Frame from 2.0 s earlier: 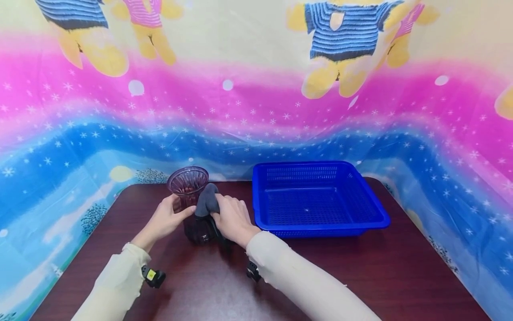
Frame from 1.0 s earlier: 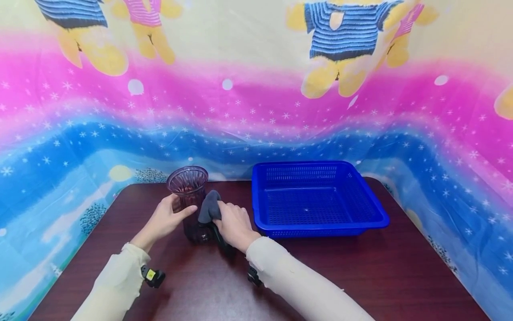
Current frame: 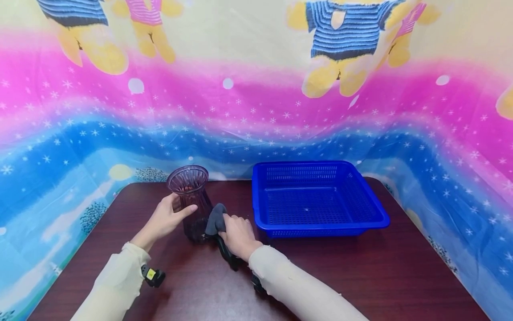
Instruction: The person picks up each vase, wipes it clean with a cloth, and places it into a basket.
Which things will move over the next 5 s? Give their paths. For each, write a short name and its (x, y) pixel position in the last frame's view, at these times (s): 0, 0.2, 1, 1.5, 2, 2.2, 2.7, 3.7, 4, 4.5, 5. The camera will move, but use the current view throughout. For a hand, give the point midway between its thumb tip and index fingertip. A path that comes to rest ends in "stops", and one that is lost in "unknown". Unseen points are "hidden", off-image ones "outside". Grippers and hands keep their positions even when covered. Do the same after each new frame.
dark gray cloth: (217, 224) (217, 226) (217, 226) (213, 216) (209, 206) (207, 202) (208, 206) (215, 222) (216, 225) (217, 226) (213, 220)
right hand: (223, 227) (224, 231) (224, 231) (219, 219) (213, 208) (212, 206) (213, 208) (221, 224) (223, 227) (223, 229) (220, 224)

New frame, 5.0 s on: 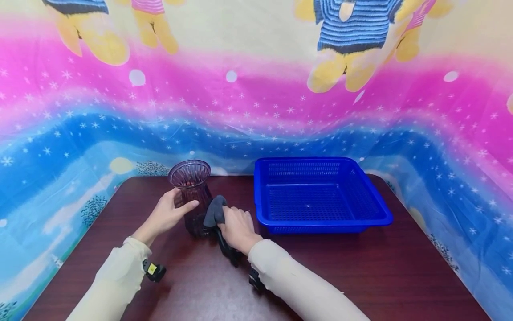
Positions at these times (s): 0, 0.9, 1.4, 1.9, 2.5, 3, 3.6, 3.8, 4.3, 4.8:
dark gray cloth: (215, 216) (208, 200) (210, 202) (213, 210) (218, 221) stops
right hand: (222, 219) (215, 203) (215, 204) (219, 212) (224, 227) stops

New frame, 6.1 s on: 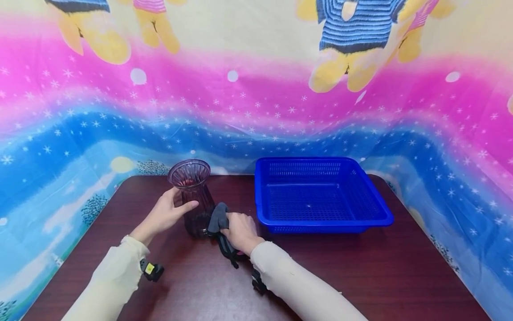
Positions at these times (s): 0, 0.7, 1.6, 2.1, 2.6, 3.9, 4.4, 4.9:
dark gray cloth: (219, 223) (214, 212) (209, 199) (210, 206) (214, 215) (218, 223) (215, 217) (211, 205)
right hand: (225, 229) (219, 218) (210, 203) (213, 209) (219, 221) (224, 231) (221, 224) (215, 210)

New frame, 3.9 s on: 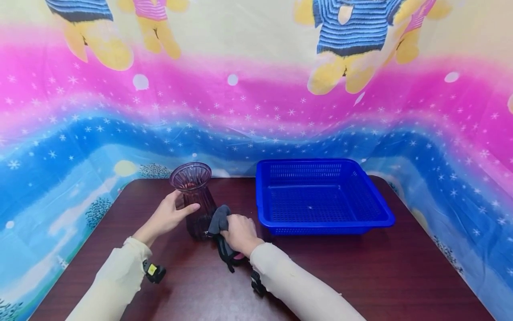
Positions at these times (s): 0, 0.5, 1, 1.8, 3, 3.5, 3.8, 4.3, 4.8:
dark gray cloth: (219, 225) (216, 219) (212, 207) (209, 202) (216, 219) (218, 224) stops
right hand: (225, 232) (223, 226) (216, 212) (212, 205) (221, 224) (224, 230) stops

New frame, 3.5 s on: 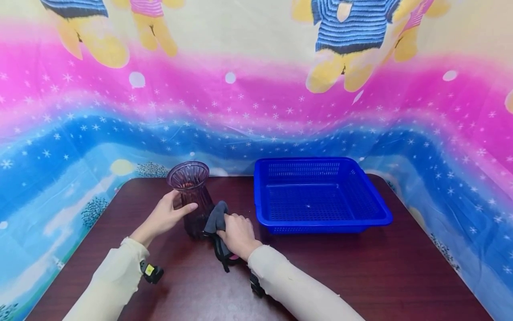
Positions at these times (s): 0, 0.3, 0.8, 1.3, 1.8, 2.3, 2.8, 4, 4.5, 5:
dark gray cloth: (216, 223) (217, 224) (217, 225) (216, 223) (211, 213) (207, 202) (207, 201) (216, 221) stops
right hand: (222, 229) (223, 231) (224, 232) (222, 231) (217, 220) (210, 207) (210, 206) (221, 227) (224, 232) (224, 231)

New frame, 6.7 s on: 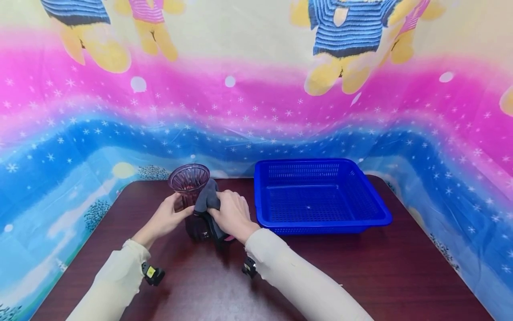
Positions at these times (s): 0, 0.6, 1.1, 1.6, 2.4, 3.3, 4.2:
dark gray cloth: (208, 202) (209, 206) (212, 212) (216, 220) (218, 225) (214, 218) (207, 203)
right hand: (211, 207) (212, 210) (216, 218) (220, 227) (224, 234) (220, 225) (211, 207)

